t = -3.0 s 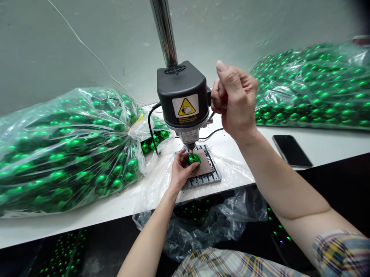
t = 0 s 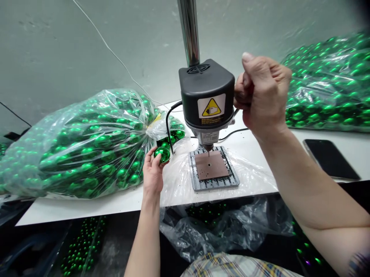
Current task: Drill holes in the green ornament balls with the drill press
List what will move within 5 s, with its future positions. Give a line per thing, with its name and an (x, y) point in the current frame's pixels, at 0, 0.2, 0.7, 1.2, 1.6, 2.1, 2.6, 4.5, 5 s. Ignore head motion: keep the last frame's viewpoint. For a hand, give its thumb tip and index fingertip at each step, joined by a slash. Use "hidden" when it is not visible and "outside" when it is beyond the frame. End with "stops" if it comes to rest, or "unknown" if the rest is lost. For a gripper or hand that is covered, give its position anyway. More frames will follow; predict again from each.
shiny green ornament ball: (162, 155) (182, 162) (201, 155) (210, 161) (210, 160) (209, 160) (211, 160) (211, 161) (207, 192)
drill press feed lever: (236, 112) (237, 111) (239, 111) (240, 112) (241, 115) (240, 118) (241, 119) (239, 129) (238, 113)
left hand: (161, 152)/(158, 147) (175, 159)/(173, 154) (206, 157)/(197, 149) (216, 166)/(208, 154) (216, 165)/(207, 155) (216, 164)/(207, 154) (214, 166)/(209, 153) (216, 168)/(210, 153) (213, 201)/(208, 186)
right hand: (241, 52)/(252, 88) (245, 48)/(254, 87) (261, 36)/(253, 85) (273, 32)/(254, 85) (256, 56)/(258, 96) (253, 75)/(256, 110) (254, 76)/(257, 111) (247, 142)/(261, 159) (244, 53)/(253, 92)

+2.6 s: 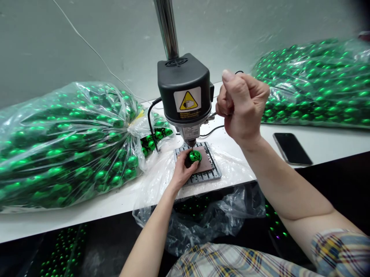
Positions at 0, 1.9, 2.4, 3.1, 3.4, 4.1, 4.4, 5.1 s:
shiny green ornament ball: (195, 157) (195, 157) (192, 188) hidden hidden hidden hidden hidden
shiny green ornament ball: hidden hidden hidden (144, 144) (149, 158) (173, 157) (173, 158) (180, 153)
drill press feed lever: (216, 114) (216, 125) (213, 109) stops
left hand: (198, 162)/(193, 150) (200, 164)/(194, 150) (197, 195)/(192, 182) (152, 147)/(149, 139) (151, 155)/(149, 151) (171, 153)/(168, 149) (171, 152)/(169, 152) (184, 153)/(177, 146)
right hand: (225, 72)/(229, 107) (223, 137)/(236, 152) (215, 49)/(226, 88) (215, 52)/(228, 91) (220, 48)/(228, 90) (226, 45)/(230, 87) (227, 39)/(229, 88) (240, 34)/(230, 87)

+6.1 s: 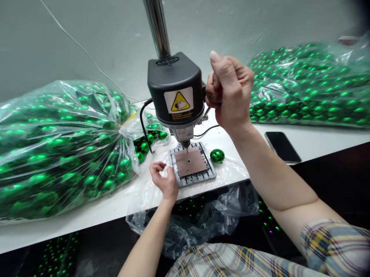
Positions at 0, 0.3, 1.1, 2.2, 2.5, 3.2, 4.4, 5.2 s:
shiny green ornament ball: (217, 156) (223, 162) (177, 170) (189, 159) (187, 159) (186, 160) (186, 162) (156, 187)
drill press feed lever: (208, 111) (210, 111) (209, 111) (208, 110) (207, 114) (210, 124) (206, 116) (204, 120)
left hand: (175, 167)/(167, 171) (228, 173)/(233, 162) (177, 166)/(171, 157) (195, 164)/(186, 151) (195, 164)/(187, 151) (195, 164)/(187, 151) (195, 164)/(187, 151) (180, 180)/(164, 170)
right hand: (238, 32)/(222, 87) (227, 33)/(222, 87) (215, 47)/(221, 88) (216, 43)/(222, 87) (216, 64)/(224, 105) (217, 136)/(230, 149) (213, 74)/(223, 111) (213, 78)/(222, 113)

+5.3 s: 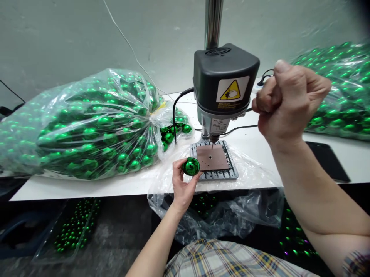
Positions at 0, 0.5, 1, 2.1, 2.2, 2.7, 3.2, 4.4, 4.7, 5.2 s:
shiny green ornament ball: (191, 167) (200, 178) (200, 178) (201, 180) (202, 181) (213, 209) hidden hidden hidden hidden
drill press feed lever: (250, 109) (251, 109) (252, 109) (253, 109) (253, 109) (251, 108) (251, 107) (255, 106) (257, 105) (259, 105)
left hand: (201, 172)/(187, 160) (205, 186)/(197, 180) (206, 187)/(196, 184) (206, 190)/(199, 187) (206, 190)/(199, 188) (220, 225)/(210, 204) (172, 140)/(171, 134) (196, 153)/(192, 147) (196, 150)/(192, 149) (204, 153)/(196, 142)
right hand: (278, 62)/(275, 104) (282, 60)/(275, 105) (283, 62)/(276, 103) (283, 63)/(276, 104) (284, 62)/(275, 104) (285, 62)/(276, 105) (282, 63)/(275, 103) (286, 60)/(273, 103) (289, 58)/(272, 102) (293, 55)/(272, 101)

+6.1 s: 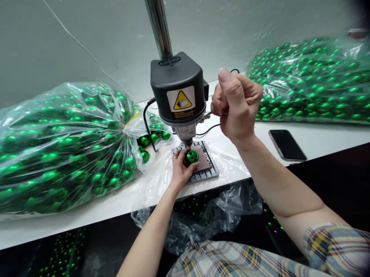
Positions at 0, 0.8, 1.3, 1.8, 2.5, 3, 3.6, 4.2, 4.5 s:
shiny green ornament ball: hidden hidden hidden hidden hidden hidden (144, 147) (168, 159) (174, 158)
left hand: (199, 162)/(190, 150) (198, 161)/(190, 149) (197, 161)/(189, 149) (196, 161)/(188, 150) (157, 140)/(158, 134) unknown
right hand: (221, 71)/(224, 107) (222, 79)/(225, 116) unknown

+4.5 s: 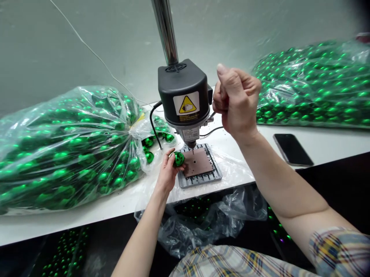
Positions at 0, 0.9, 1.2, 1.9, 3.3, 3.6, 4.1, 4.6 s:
shiny green ornament ball: (177, 159) (195, 160) (195, 159) (195, 159) hidden hidden hidden hidden
shiny green ornament ball: hidden hidden hidden hidden hidden (146, 145) (183, 161) (182, 161)
left hand: (177, 153)/(176, 150) (199, 163)/(193, 152) (200, 164)/(193, 152) (200, 164)/(192, 151) (156, 159)/(159, 154) (157, 156)/(154, 151) (182, 158)/(181, 153) (176, 154)/(177, 151)

